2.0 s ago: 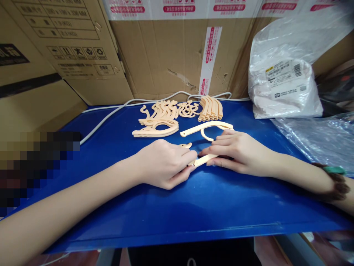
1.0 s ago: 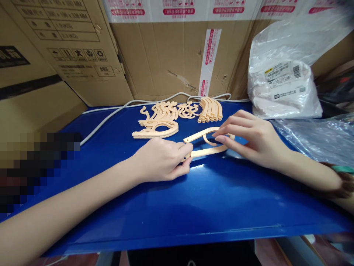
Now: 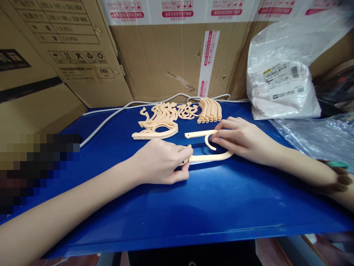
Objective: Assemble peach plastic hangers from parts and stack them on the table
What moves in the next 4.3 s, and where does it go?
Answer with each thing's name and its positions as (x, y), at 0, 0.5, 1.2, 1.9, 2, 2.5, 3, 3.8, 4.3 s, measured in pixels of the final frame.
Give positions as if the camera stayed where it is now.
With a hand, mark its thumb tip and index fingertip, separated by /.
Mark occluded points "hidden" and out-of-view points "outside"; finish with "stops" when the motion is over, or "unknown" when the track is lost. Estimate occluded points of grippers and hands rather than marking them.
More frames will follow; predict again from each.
peach hanger arm extension: (185, 160) (186, 166) (191, 142) (193, 148) (193, 151) (194, 153) (200, 154) (197, 151) (195, 149)
left hand: (186, 161)/(183, 161) (183, 167)/(181, 169) (183, 150)/(194, 147) (177, 147)/(198, 150) (177, 147)/(197, 151) (200, 171)/(198, 152) (199, 168)/(202, 155) (195, 163)/(201, 162) (186, 147)/(196, 145)
right hand: (215, 141)/(212, 144) (215, 141)/(211, 142) (218, 137)/(210, 133) (217, 137)/(214, 136) (217, 137)/(214, 136) (215, 137)/(215, 137) (216, 137)/(214, 136) (213, 142)/(209, 139) (214, 148)/(211, 147)

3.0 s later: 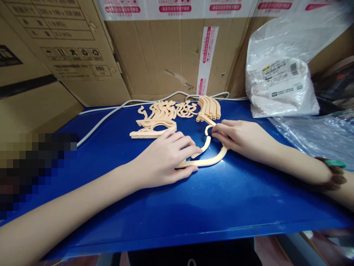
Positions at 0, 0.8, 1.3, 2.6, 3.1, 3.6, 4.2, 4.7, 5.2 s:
peach folding hanger body with hook: (212, 145) (211, 144) (209, 146) (200, 164) (201, 155) (197, 149) (196, 143) stops
peach hanger arm extension: (199, 153) (195, 150) (193, 148) (196, 153) (201, 147) (199, 139) (198, 134) (198, 133) (201, 131)
peach hanger arm extension: hidden hidden hidden hidden hidden hidden (170, 142) (177, 137) (184, 143)
left hand: (197, 167)/(201, 154) (194, 162)/(200, 161) (185, 146)/(195, 143) (193, 152)/(194, 155) (198, 163)/(199, 157) (200, 165)/(196, 142) (172, 150)/(156, 153) (169, 143)/(161, 150) (183, 142)/(177, 154)
right hand: (214, 136)/(213, 135) (212, 140)/(207, 137) (213, 147)/(210, 145) (212, 172)/(209, 157) (205, 168)/(212, 157) (207, 166)/(212, 162) (211, 156)/(214, 155) (209, 158)/(204, 156) (208, 161)/(199, 152)

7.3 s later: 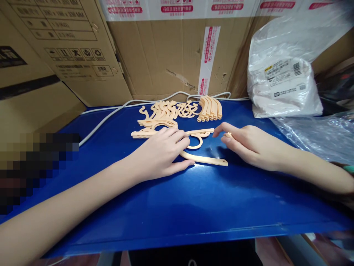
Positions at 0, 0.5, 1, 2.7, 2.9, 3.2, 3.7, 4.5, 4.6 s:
peach hanger arm extension: (229, 136) (238, 158) (237, 159) hidden (226, 139) (233, 142) (230, 141) (228, 143) (227, 143)
left hand: (194, 161)/(184, 152) (198, 165)/(200, 156) (199, 161)/(199, 156) (198, 157)/(197, 157) (198, 154)/(197, 153) (197, 153)/(197, 151) (198, 154)/(196, 154) (198, 156)/(201, 152) (198, 156)/(201, 152)
right hand: (221, 137)/(215, 140) (219, 143)/(213, 143) (220, 146)/(227, 145) unknown

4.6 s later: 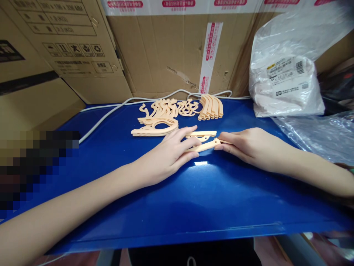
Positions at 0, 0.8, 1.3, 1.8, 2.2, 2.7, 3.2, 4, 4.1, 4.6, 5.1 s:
peach folding hanger body with hook: (197, 142) (198, 142) (198, 143) (198, 144) (198, 145) (198, 148) (197, 152) (196, 153) (196, 153) (196, 154) (195, 160)
peach hanger arm extension: (203, 138) (203, 139) (203, 140) (203, 141) (203, 142) (204, 147) (204, 149) (204, 146) stops
peach hanger arm extension: (228, 142) (227, 144) (230, 145) (231, 147) (232, 148) (232, 152) (232, 158) (232, 164) (232, 164) (232, 165) (241, 172)
left hand: (199, 154)/(201, 150) (198, 153)/(202, 148) (199, 154)/(202, 150) (198, 155)/(201, 151) (198, 155)/(201, 153) (198, 159)/(202, 157) (199, 162)/(204, 158) (199, 169)/(203, 155) (200, 169)/(204, 155) (201, 171)/(204, 155) (199, 160)/(204, 152)
right hand: (216, 148)/(224, 151) (218, 147)/(225, 145) (218, 148)/(231, 150) (219, 150)/(235, 154) (219, 151)/(233, 156) (217, 158)/(235, 161) (216, 164)/(237, 165) (215, 169)/(239, 169) (216, 169)/(238, 169) (217, 170)/(239, 171) (228, 182)/(252, 175)

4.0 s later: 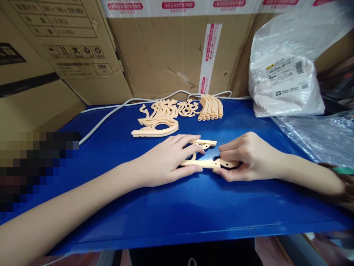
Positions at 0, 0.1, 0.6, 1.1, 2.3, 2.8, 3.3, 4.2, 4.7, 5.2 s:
peach folding hanger body with hook: (196, 154) (196, 153) (196, 154) (195, 161) (192, 162) (193, 162) (194, 161) (196, 154) stops
peach hanger arm extension: (204, 146) (204, 146) (204, 146) (203, 145) (188, 141) (187, 140) (188, 137) (191, 137) (193, 140) (195, 140)
peach hanger arm extension: (232, 164) (233, 164) (232, 165) (241, 172) (239, 162) (239, 166) (220, 170) (205, 160) (200, 157) (203, 159)
left hand: (200, 169)/(204, 156) (200, 170)/(204, 155) (201, 171)/(204, 155) (199, 160)/(204, 153) (187, 145)/(190, 147) (198, 156)/(183, 141) (196, 152)/(183, 142) (191, 150)/(188, 141) (192, 151)/(189, 140) (193, 151)/(192, 139)
right hand: (216, 169)/(239, 169) (216, 170)/(238, 169) (217, 170)/(239, 171) (228, 182)/(252, 176) (222, 204)/(234, 184) (218, 161)/(238, 158) (219, 201)/(227, 175) (220, 174)/(216, 176) (220, 167)/(216, 169) (218, 160)/(215, 159)

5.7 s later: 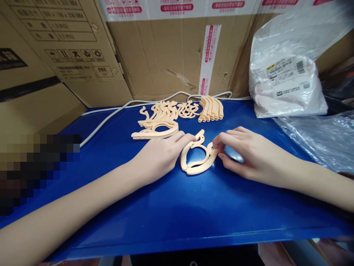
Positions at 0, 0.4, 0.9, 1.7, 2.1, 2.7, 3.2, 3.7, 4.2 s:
peach folding hanger body with hook: (197, 156) (210, 154) (207, 160) (188, 134) (161, 122) (160, 125) stops
peach hanger arm extension: (195, 143) (212, 143) (197, 151) (176, 129) hidden hidden hidden hidden hidden
peach hanger arm extension: (204, 160) (203, 160) (199, 165) (179, 140) (155, 126) stops
left hand: (182, 147)/(195, 142) (195, 158)/(201, 140) (208, 184)/(205, 136) (181, 151)/(187, 120) (157, 132)/(161, 113) stops
right hand: (221, 155)/(217, 154) (212, 170)/(211, 147) (217, 176)/(203, 155) (221, 137)/(216, 133) (214, 162)/(206, 152) stops

